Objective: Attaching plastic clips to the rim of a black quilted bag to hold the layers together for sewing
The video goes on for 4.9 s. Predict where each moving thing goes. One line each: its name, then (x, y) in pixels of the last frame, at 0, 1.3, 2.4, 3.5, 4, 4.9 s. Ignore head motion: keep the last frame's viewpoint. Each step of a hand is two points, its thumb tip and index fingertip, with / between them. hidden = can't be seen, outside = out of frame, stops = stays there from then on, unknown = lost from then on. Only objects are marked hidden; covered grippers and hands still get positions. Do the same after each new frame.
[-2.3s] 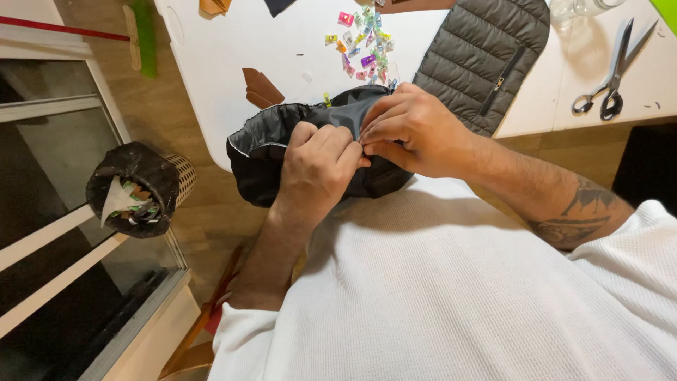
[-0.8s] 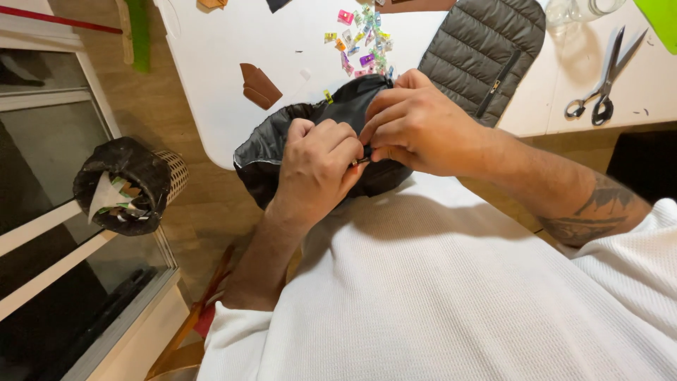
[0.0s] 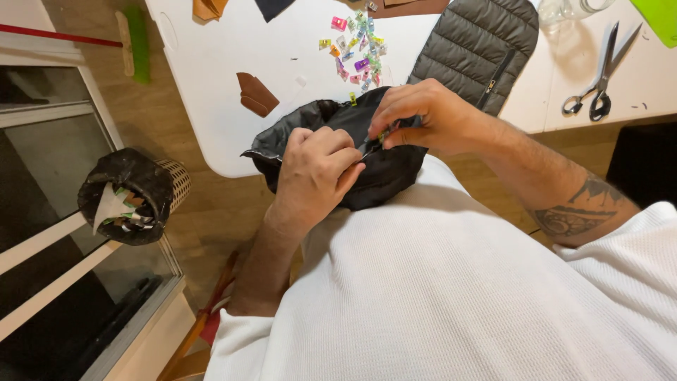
black quilted bag: (344, 150) (367, 155) (339, 150) (356, 166) (337, 110) (348, 114)
left hand: (361, 160)/(358, 160) (358, 164)/(356, 149) (334, 163)/(334, 156) (333, 162)/(326, 168) (276, 57)/(276, 44) (284, 105)/(283, 89)
right hand: (378, 148)/(371, 134) (374, 149)/(374, 144) (371, 138)/(368, 134) (407, 97)/(382, 79) (379, 64)/(372, 56) (414, 64)/(415, 66)

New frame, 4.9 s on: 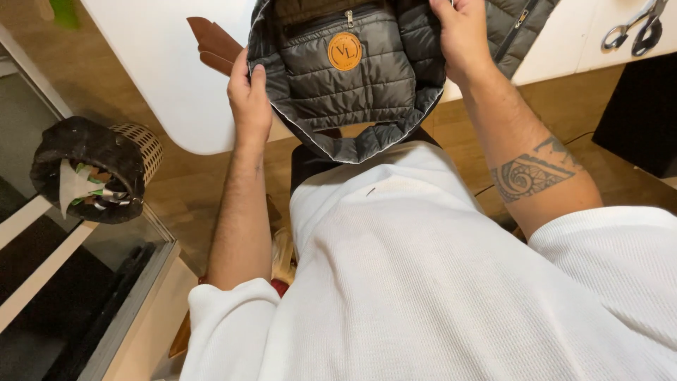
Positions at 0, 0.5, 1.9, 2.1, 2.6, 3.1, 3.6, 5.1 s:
black quilted bag: (344, 74) (345, 74) (343, 69) (345, 68) (348, 71) (351, 73) (364, 66) (376, 128)
left hand: (258, 68)/(254, 43) (252, 70)/(267, 65) (242, 78)/(260, 78) (245, 78)/(258, 94) (249, 82)/(266, 87) (249, 85)/(267, 94) (254, 76)/(274, 66) (356, 108)/(350, 99)
right hand: outside/(432, 1) (425, 6)/(423, 6) outside/(449, 15) outside/(454, 10) outside/(456, 15) (442, 1)/(461, 19) (469, 12)/(464, 17) (428, 91)/(429, 83)

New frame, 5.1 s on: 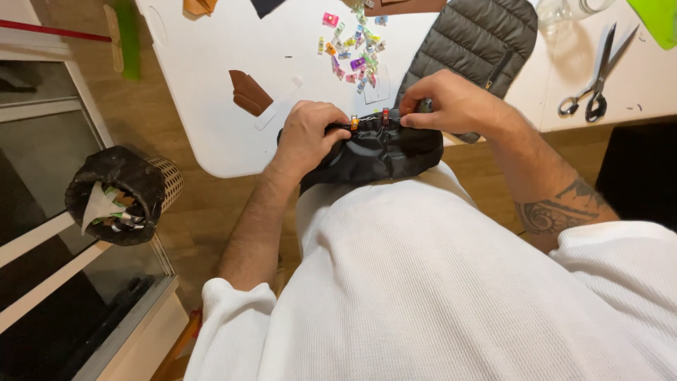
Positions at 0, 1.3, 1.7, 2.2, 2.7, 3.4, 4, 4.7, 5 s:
black quilted bag: (365, 148) (355, 150) (352, 147) (340, 146) (322, 146) (345, 144) stops
left hand: (350, 133)/(346, 126) (363, 139)/(356, 138) (356, 130)/(352, 132) (339, 140)/(332, 141) (347, 133)/(342, 134) (346, 138)/(335, 139) (325, 150)/(312, 150) (345, 139)/(334, 134) (337, 136)/(328, 133)
right hand: (404, 121)/(405, 117) (376, 129)/(383, 123) (391, 132)/(386, 111) (388, 118)/(379, 102) (404, 86)/(395, 83) (369, 99)/(371, 98) (413, 68)/(396, 73) (371, 92)/(371, 95) (373, 126)/(381, 120)

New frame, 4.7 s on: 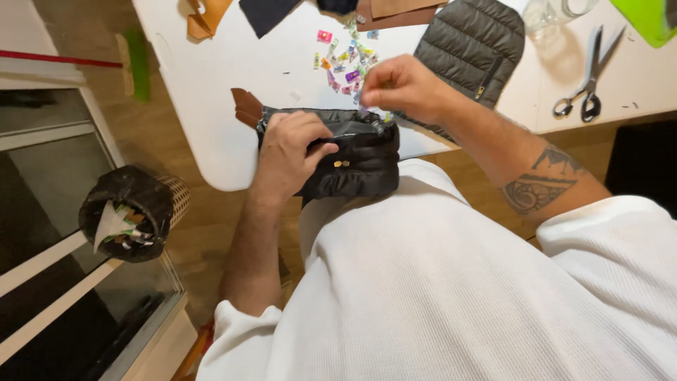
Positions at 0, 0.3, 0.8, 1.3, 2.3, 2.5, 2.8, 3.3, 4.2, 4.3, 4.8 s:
black quilted bag: (338, 153) (336, 152) (325, 154) (330, 153) (324, 154) (325, 151) (329, 153) (320, 155) (312, 155) stops
yellow-green plastic clip: hidden hidden hidden hidden (396, 52) (396, 52) (396, 52) (358, 87) (297, 145) (294, 145) (287, 150)
left hand: (339, 147)/(328, 143) (331, 145)/(322, 142) (309, 161)/(300, 160) (299, 157)/(291, 158) (319, 141)/(301, 141) (319, 142)/(308, 141) (323, 156)/(308, 153) (322, 160)/(305, 159) (304, 154)/(294, 152) (299, 152)/(290, 151) (297, 156)/(286, 157)
right hand: (361, 102)/(362, 104) (365, 134)/(372, 127) (380, 96)/(375, 102) (377, 105)/(372, 101) (338, 128)/(337, 120) (339, 130)/(343, 126) (407, 53)/(408, 39) (386, 48)/(382, 49) (354, 133)/(357, 123) (355, 132)/(355, 120) (350, 123)/(343, 121)

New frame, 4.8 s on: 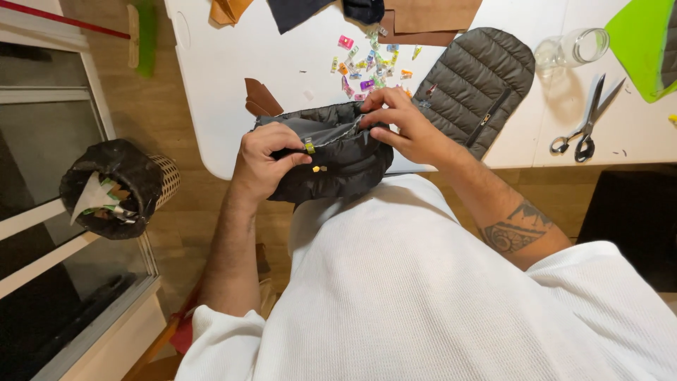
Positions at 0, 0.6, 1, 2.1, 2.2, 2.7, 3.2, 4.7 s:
black quilted bag: (328, 151) (338, 158) (345, 154) (344, 157) (346, 156) (341, 158) (334, 160) (349, 159)
red plastic clip: hidden hidden hidden (394, 93) (379, 113) (367, 157) hidden (387, 160)
left hand: (314, 153)/(303, 153) (339, 146)/(331, 131) (349, 144)/(342, 145) (341, 159)/(335, 163) (343, 158)/(336, 162) (350, 164)/(340, 166) (337, 169)/(330, 149) (354, 171)/(352, 172)
right hand: (370, 129)/(363, 126) (355, 142)/(360, 141) (364, 144)/(368, 144) (400, 99)/(394, 93) (391, 111)/(372, 111) (368, 158)/(366, 148) (353, 170)/(354, 162) (394, 90)/(388, 92)

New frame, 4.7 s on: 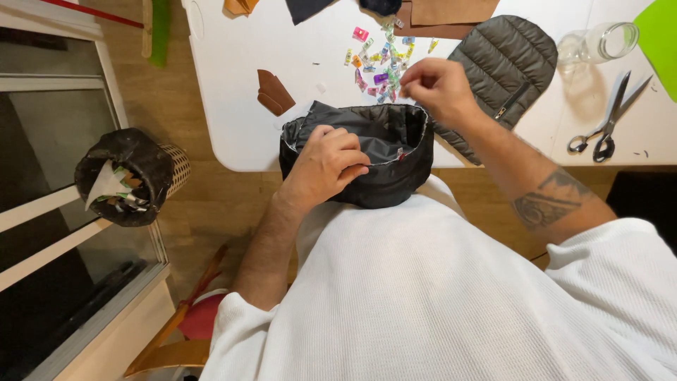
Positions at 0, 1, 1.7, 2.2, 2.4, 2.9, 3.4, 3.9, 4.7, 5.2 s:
black quilted bag: (362, 153) (357, 155) (373, 149) (364, 144) (365, 143) (368, 151) (360, 152) (363, 148) (370, 139) (371, 137)
yellow-green plastic clip: hidden (352, 151) (391, 146) (383, 146) (386, 143) hidden hidden hidden (389, 149) (392, 147)
yellow-green plastic clip: (433, 45) (433, 45) (433, 45) (407, 64) (393, 74) hidden hidden hidden (410, 147) (413, 145)
orange plastic clip: hidden hidden (430, 137) (426, 140) (429, 134) hidden hidden hidden (445, 144) (448, 141)
red plastic clip: (401, 156) hidden (439, 128) (426, 124) hidden hidden hidden hidden hidden hidden
left hand: (367, 166)/(364, 166) (326, 163)/(326, 146) (360, 156)/(354, 153) (353, 156)/(346, 157) (358, 153)/(348, 153) (377, 154)/(366, 152) (343, 148)/(338, 143) (369, 155)/(365, 142) (369, 156)/(363, 154) (373, 154)/(366, 150)
right hand: (409, 84)/(403, 86) (384, 158)/(385, 152) (470, 25)/(464, 18) (429, 40)/(425, 32) (387, 68)/(388, 67) (376, 154)/(378, 139) (381, 153)/(379, 149) (376, 156)/(380, 154) (410, 48)/(396, 31) (412, 99)/(401, 95)

